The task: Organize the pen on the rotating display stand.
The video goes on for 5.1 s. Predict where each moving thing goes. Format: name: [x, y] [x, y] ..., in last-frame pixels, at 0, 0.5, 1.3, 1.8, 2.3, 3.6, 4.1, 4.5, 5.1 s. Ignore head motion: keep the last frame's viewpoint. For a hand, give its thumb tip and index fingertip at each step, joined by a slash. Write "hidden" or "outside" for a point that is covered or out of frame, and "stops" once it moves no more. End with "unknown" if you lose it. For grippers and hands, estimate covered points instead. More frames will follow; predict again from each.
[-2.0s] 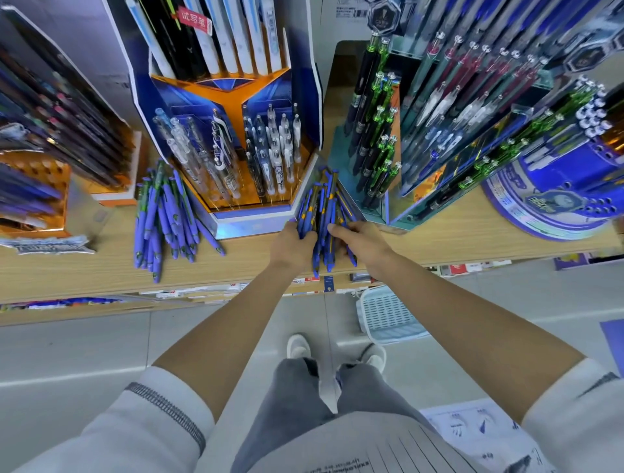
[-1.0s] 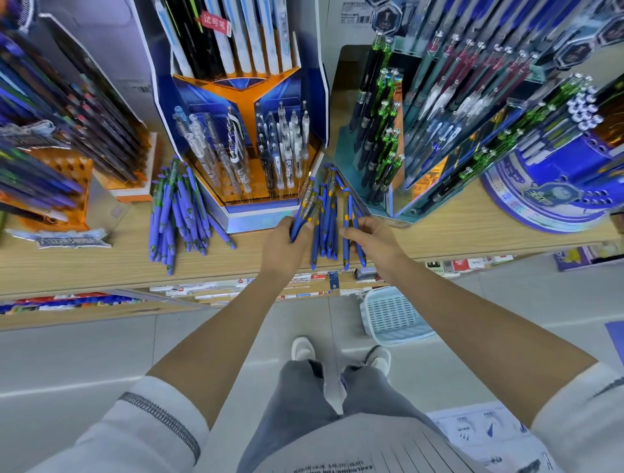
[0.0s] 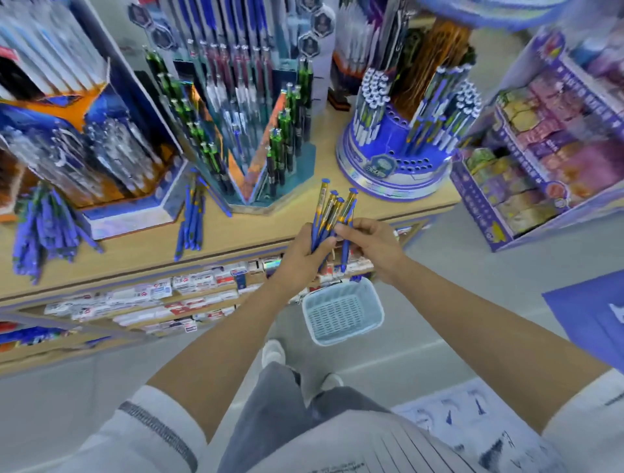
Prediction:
bunch of blue and gold pens: [326, 216] [370, 154] [383, 138] [387, 144] [393, 141] [396, 137] [391, 138] [396, 142] [399, 140]
blue and gold pen: [348, 229] [417, 170] [440, 140] hidden hidden hidden hidden hidden hidden
blue and gold pen: hidden hidden hidden hidden [465, 140] [453, 135] [430, 135] hidden hidden
left hand: [332, 236]/[323, 240] [364, 173]/[363, 172] [377, 154]/[379, 155] [384, 162]/[386, 161] [393, 157]/[388, 162] [388, 149]/[391, 158] [385, 148]/[389, 157] [389, 155]/[391, 165] [392, 150]/[398, 155]
right hand: [334, 227]/[338, 233] [409, 169]/[425, 164] [437, 144]/[437, 138] [409, 146]/[404, 159] [470, 137]/[470, 136] [465, 132]/[468, 134] [436, 136]/[445, 139] [410, 139]/[405, 145] [467, 129]/[468, 133]

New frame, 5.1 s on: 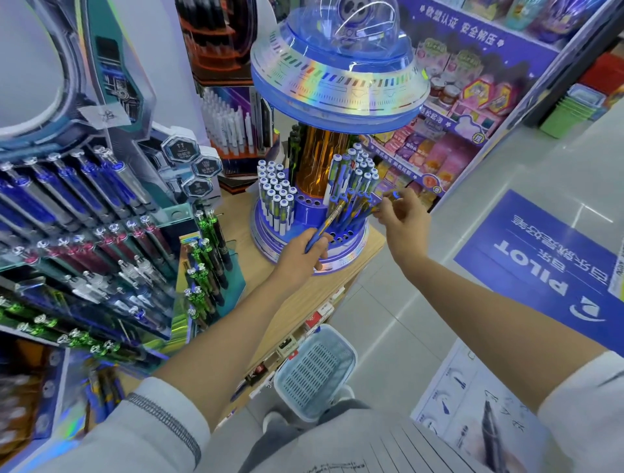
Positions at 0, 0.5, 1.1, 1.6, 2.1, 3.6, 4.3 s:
bunch of blue and gold pens: [326, 225] [319, 222] [327, 223] [353, 218] [363, 210] hidden hidden
bunch of blue and gold pens: [104, 390] [104, 390] [104, 390] [104, 390] [104, 390] [101, 432] [80, 446]
blue and gold pen: [371, 208] [359, 207] [353, 208] hidden hidden hidden hidden
left hand: [323, 238]/[330, 239] [315, 232]/[323, 242] [318, 239]/[324, 240] [339, 234]/[340, 224] [327, 263]/[322, 230] [118, 447]/[89, 449] [108, 435]/[108, 456]
right hand: [383, 200]/[385, 201] [365, 198]/[369, 196] [359, 205]/[369, 202] [358, 210]/[359, 215] [364, 213]/[369, 215] [161, 404]/[158, 394] [106, 420]/[122, 424]

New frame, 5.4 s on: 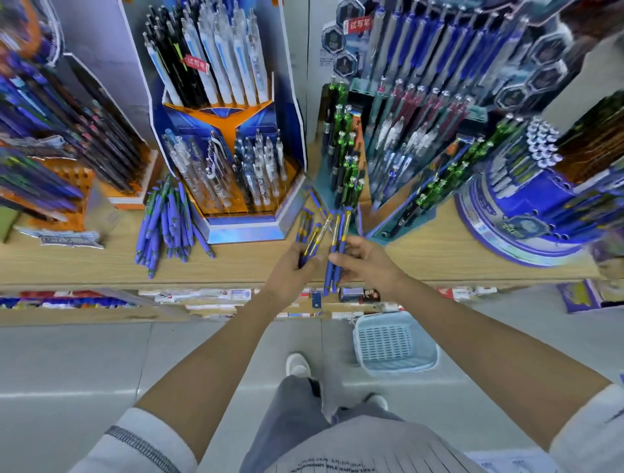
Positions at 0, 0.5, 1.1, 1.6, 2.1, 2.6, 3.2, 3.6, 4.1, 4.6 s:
bunch of blue and gold pens: [312, 239] [479, 274] [561, 215] [553, 206] [572, 217] [583, 212] [582, 194] [568, 192] [569, 195] [577, 195]
blue and gold pen: [337, 250] [502, 281] outside [619, 224] hidden hidden hidden hidden hidden hidden
blue and gold pen: hidden hidden hidden hidden hidden outside [615, 219] [608, 216] hidden hidden
blue and gold pen: hidden hidden hidden hidden hidden hidden hidden hidden [590, 197] outside
left hand: [319, 255]/[314, 258] [471, 294]/[457, 288] [548, 231]/[529, 224] [534, 221]/[527, 216] [551, 234]/[549, 231] [572, 225]/[556, 230] [571, 204]/[554, 215] [561, 208]/[556, 210] [561, 212]/[560, 213] [564, 205]/[577, 205]
right hand: [329, 258]/[328, 251] [484, 289]/[486, 285] [605, 231]/outside [593, 230]/[622, 231] [597, 227]/[591, 227] outside [607, 221]/[607, 233] [591, 222]/[594, 231] [593, 215]/[583, 224] outside

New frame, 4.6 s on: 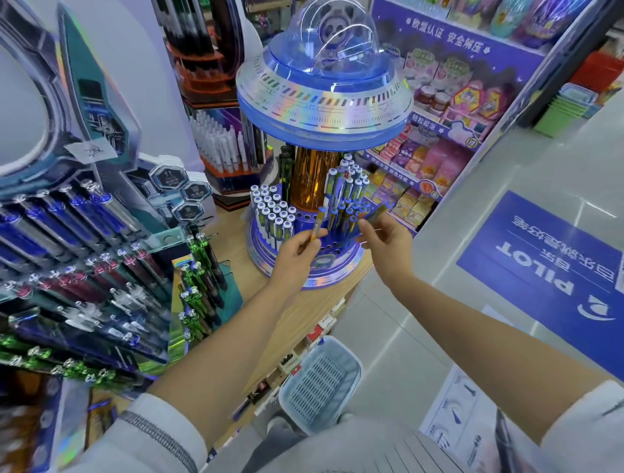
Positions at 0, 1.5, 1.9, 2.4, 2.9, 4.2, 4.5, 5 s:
bunch of blue and gold pens: [316, 230] [336, 242] [358, 234] [368, 223] [371, 211] [357, 213] hidden hidden
left hand: [315, 240]/[324, 232] [328, 258]/[324, 250] [304, 281]/[278, 245] [294, 275]/[271, 243] [295, 278]/[277, 247] [293, 279]/[281, 250] [294, 280]/[282, 249] [283, 299]/[285, 285]
right hand: [362, 222]/[360, 227] [341, 238]/[344, 241] [360, 226]/[368, 229] [364, 217]/[376, 223] [372, 203]/[384, 210] [357, 215]/[366, 218] [350, 214]/[358, 214] [324, 253]/[323, 255]

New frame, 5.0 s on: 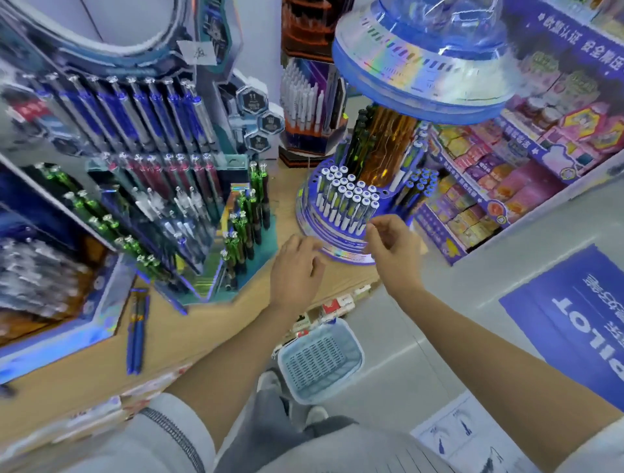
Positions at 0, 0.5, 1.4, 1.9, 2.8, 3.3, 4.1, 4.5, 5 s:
small bunch of blue and gold pens: [137, 330] [137, 330] [118, 339] [108, 346] [312, 276] [346, 219] [346, 209] [355, 213] [377, 220]
blue and gold pen: [168, 296] [168, 296] [157, 300] [155, 331] [366, 274] [416, 213] [404, 199] hidden hidden
left hand: [316, 257]/[321, 246] [149, 354]/[136, 350] [107, 359]/[106, 365] [103, 362]/[102, 366] [313, 294]/[313, 299] [340, 230]/[340, 227] [339, 221]/[346, 222] [348, 226]/[352, 229] [372, 232]/[379, 233]
right hand: [369, 226]/[368, 227] [223, 339]/[208, 324] [166, 319]/[173, 304] [157, 349]/[158, 333] [362, 284]/[368, 280] [409, 218]/[418, 219] [395, 210]/[399, 211] [394, 209]/[392, 212] [413, 213]/[411, 214]

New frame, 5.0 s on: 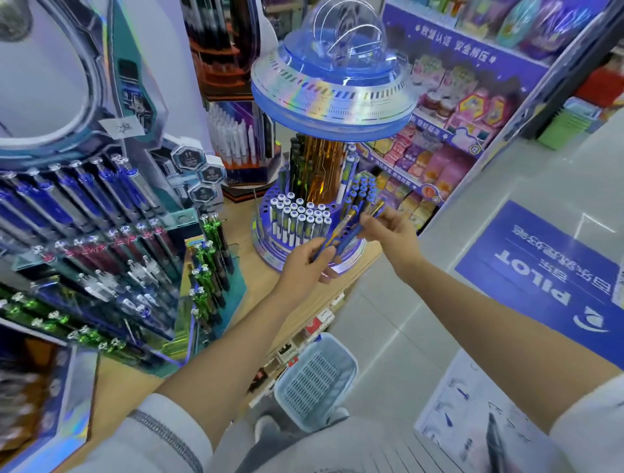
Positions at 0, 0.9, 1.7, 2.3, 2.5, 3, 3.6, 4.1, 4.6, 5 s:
small bunch of blue and gold pens: [333, 235] [317, 228] [349, 222] [356, 208] [355, 207] [353, 205] hidden hidden hidden hidden
blue and gold pen: [361, 224] [357, 208] hidden hidden hidden hidden hidden hidden hidden hidden
left hand: [332, 248]/[339, 246] [316, 237]/[323, 239] [332, 242]/[331, 231] [317, 250]/[312, 203] [314, 249]/[313, 203] [311, 248]/[314, 204] [318, 247]/[314, 211] [309, 256]/[290, 231] [324, 275]/[309, 241] [321, 274]/[303, 238]
right hand: [363, 221]/[361, 222] [357, 209]/[359, 212] [368, 208]/[368, 212] [357, 207]/[360, 209] [357, 208]/[363, 210] [350, 216]/[355, 201] [358, 214]/[356, 198] [345, 222]/[341, 205] [353, 234]/[348, 212] [352, 262]/[347, 233]

